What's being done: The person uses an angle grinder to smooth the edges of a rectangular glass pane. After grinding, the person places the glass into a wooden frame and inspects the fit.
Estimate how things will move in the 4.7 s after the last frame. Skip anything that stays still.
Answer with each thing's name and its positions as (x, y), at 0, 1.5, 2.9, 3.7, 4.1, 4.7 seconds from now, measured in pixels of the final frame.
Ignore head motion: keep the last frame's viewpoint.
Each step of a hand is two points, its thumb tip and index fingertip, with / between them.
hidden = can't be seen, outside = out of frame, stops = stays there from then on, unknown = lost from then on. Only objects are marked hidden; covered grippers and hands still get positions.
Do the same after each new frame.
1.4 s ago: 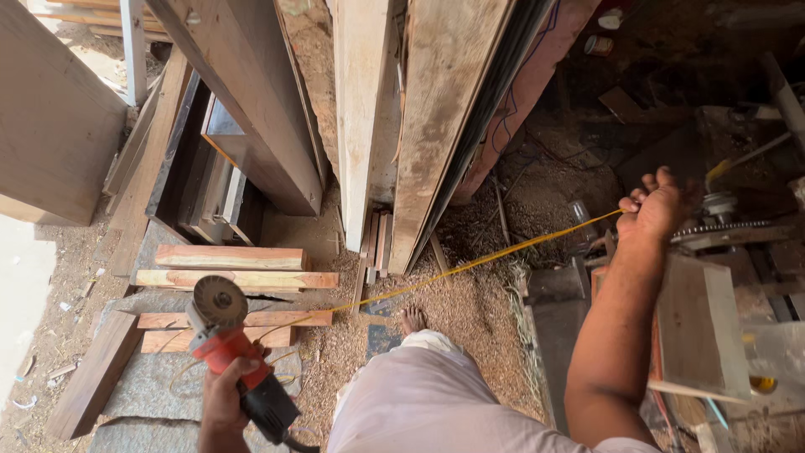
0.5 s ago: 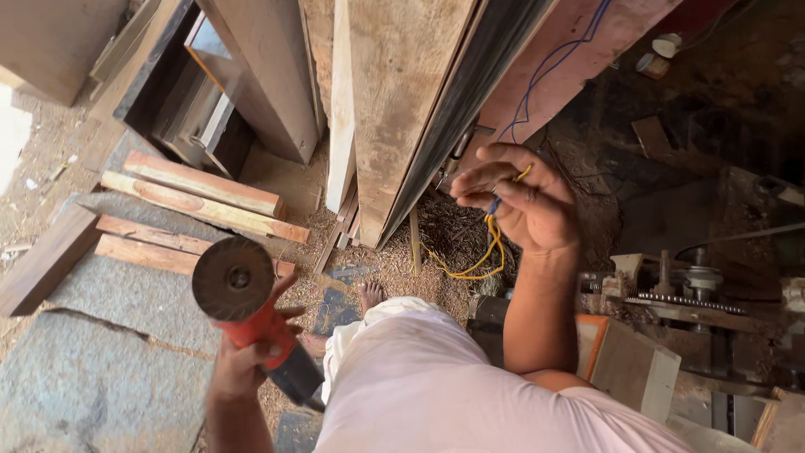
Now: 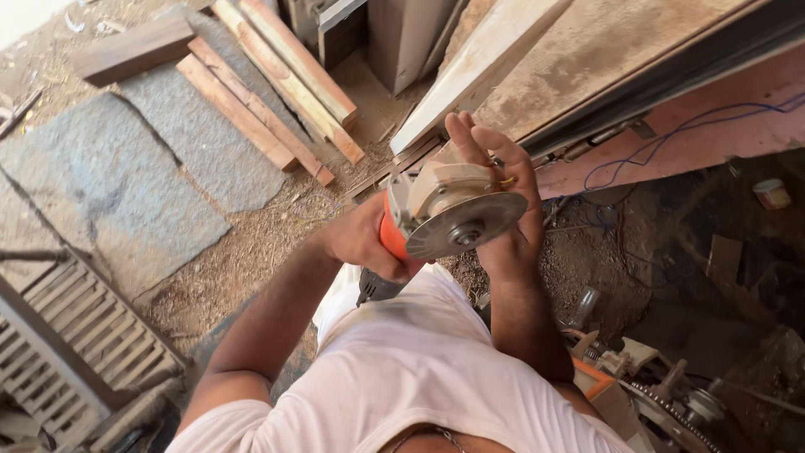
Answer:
orange and black angle grinder: (409, 233) (382, 219) (399, 218) (408, 228) (412, 231) (397, 216)
yellow power wire: (506, 184) (474, 143) (446, 223) (519, 173) (543, 169) (508, 150)
left hand: (405, 279)/(438, 237) (367, 265)/(409, 216) (387, 263)/(427, 215) (395, 274)/(438, 223) (401, 275)/(444, 224) (387, 259)/(425, 207)
right hand: (475, 178)/(475, 141) (469, 167)/(454, 152) (441, 187)/(442, 180) (537, 171)/(538, 163) (587, 163)/(585, 143) (500, 172)/(496, 163)

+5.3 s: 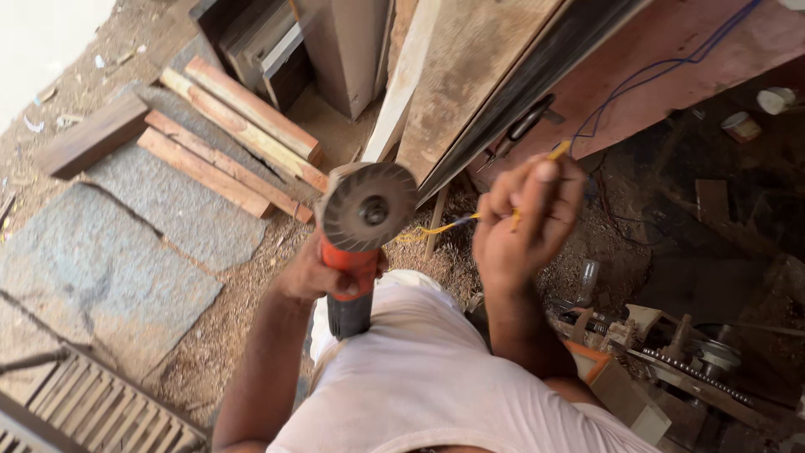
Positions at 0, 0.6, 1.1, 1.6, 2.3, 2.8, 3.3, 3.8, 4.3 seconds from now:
orange and black angle grinder: (353, 252) (238, 246) (213, 253) (197, 269) (201, 278) (205, 275) (203, 281) (208, 275) (206, 275)
yellow power wire: (459, 223) (535, 211) (535, 161) (525, 166) (529, 161) (542, 142) (517, 179) (525, 158) (521, 169)
left hand: (349, 292)/(380, 234) (263, 283)/(265, 227) (200, 260)/(216, 228) (212, 275)/(196, 236) (215, 284)/(205, 254) stops
right hand: (543, 168)/(529, 170) (657, 110)/(672, 74) (741, 6)/outside outside/(706, 24) outside outside outside outside outside

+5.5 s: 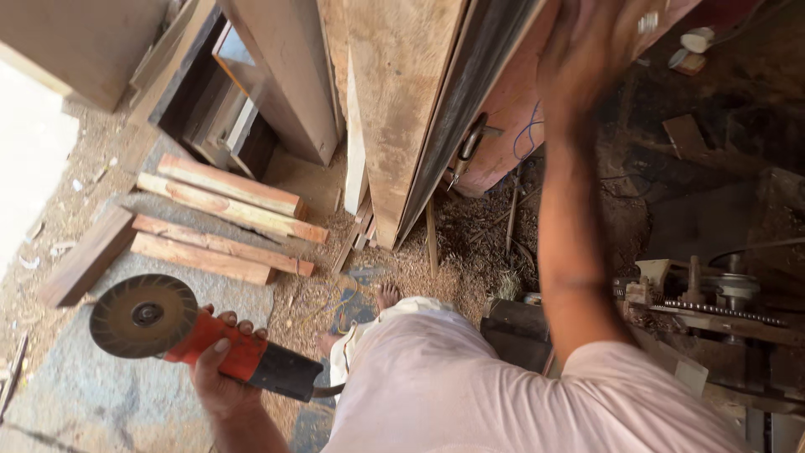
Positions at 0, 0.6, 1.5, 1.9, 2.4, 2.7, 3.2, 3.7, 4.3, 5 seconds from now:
orange and black angle grinder: (208, 340) (346, 308) outside outside outside outside outside outside outside outside
left hand: (225, 345)/(207, 307) (348, 335)/(363, 289) outside outside outside outside outside outside outside outside

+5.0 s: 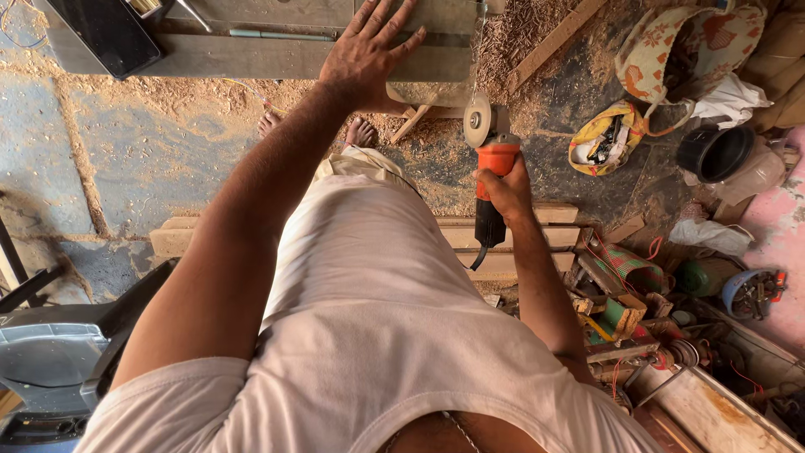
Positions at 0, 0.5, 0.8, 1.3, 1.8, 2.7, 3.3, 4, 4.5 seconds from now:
orange and black angle grinder: (494, 166) (492, 168) (492, 167) (495, 166) (498, 158) (503, 148) (505, 148) (506, 169) (504, 168)
right hand: (477, 173)/(495, 149) (474, 174)/(494, 151) (474, 175)/(496, 151) (477, 173)/(498, 149) (480, 167)/(500, 143) (485, 159)/(505, 133) (486, 159)/(508, 133) (488, 179)/(508, 154) (487, 179)/(506, 155)

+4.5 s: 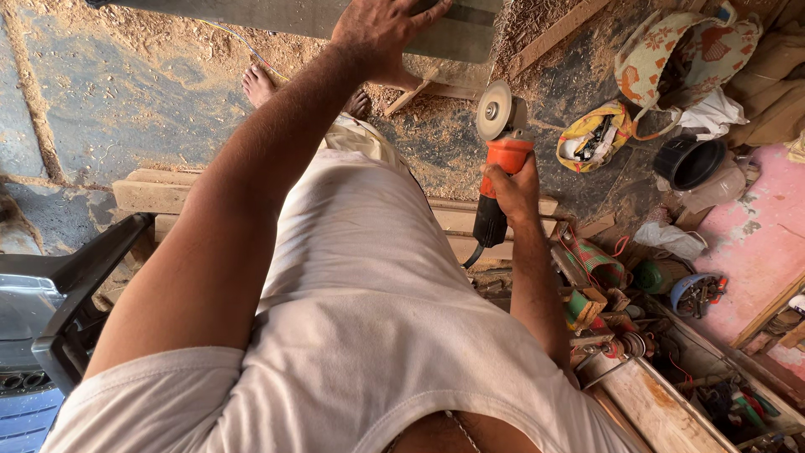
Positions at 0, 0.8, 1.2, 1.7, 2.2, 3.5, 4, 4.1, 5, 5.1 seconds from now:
orange and black angle grinder: (504, 159) (508, 156) (509, 154) (511, 151) (511, 150) (518, 138) (512, 141) (513, 139) (516, 127) (516, 126)
right hand: (486, 168)/(507, 145) (487, 165)/(510, 142) (489, 162)/(511, 140) (492, 161)/(512, 137) (491, 160)/(513, 136) (498, 147)/(519, 122) (495, 150)/(512, 127) (495, 147)/(514, 124) (498, 136)/(518, 112) (498, 136)/(518, 111)

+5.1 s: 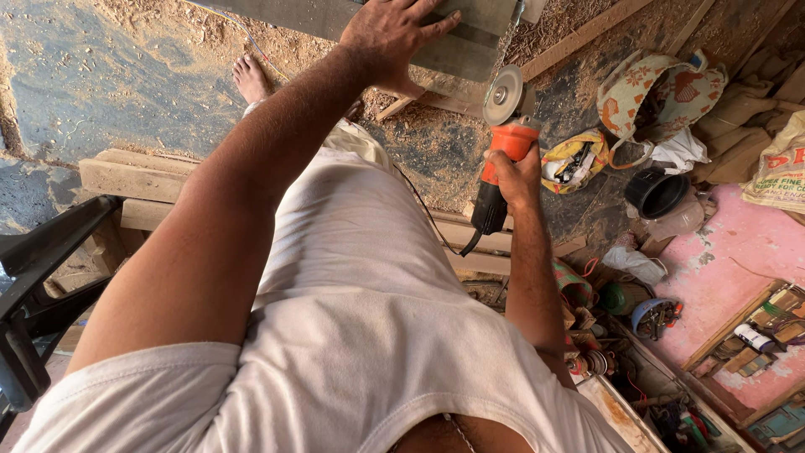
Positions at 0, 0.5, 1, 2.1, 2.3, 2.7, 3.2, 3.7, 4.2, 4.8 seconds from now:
orange and black angle grinder: (508, 146) (505, 153) (507, 146) (512, 135) (514, 131) (520, 119) (525, 112) (528, 107) (527, 106) (520, 115)
right hand: (490, 154)/(511, 131) (489, 161)/(508, 140) (490, 154)/(511, 133) (493, 143)/(512, 121) (496, 140)/(515, 118) (501, 130)/(520, 107) (504, 123)/(525, 100) (508, 117)/(528, 95) (507, 116)/(527, 96) (500, 124)/(521, 102)

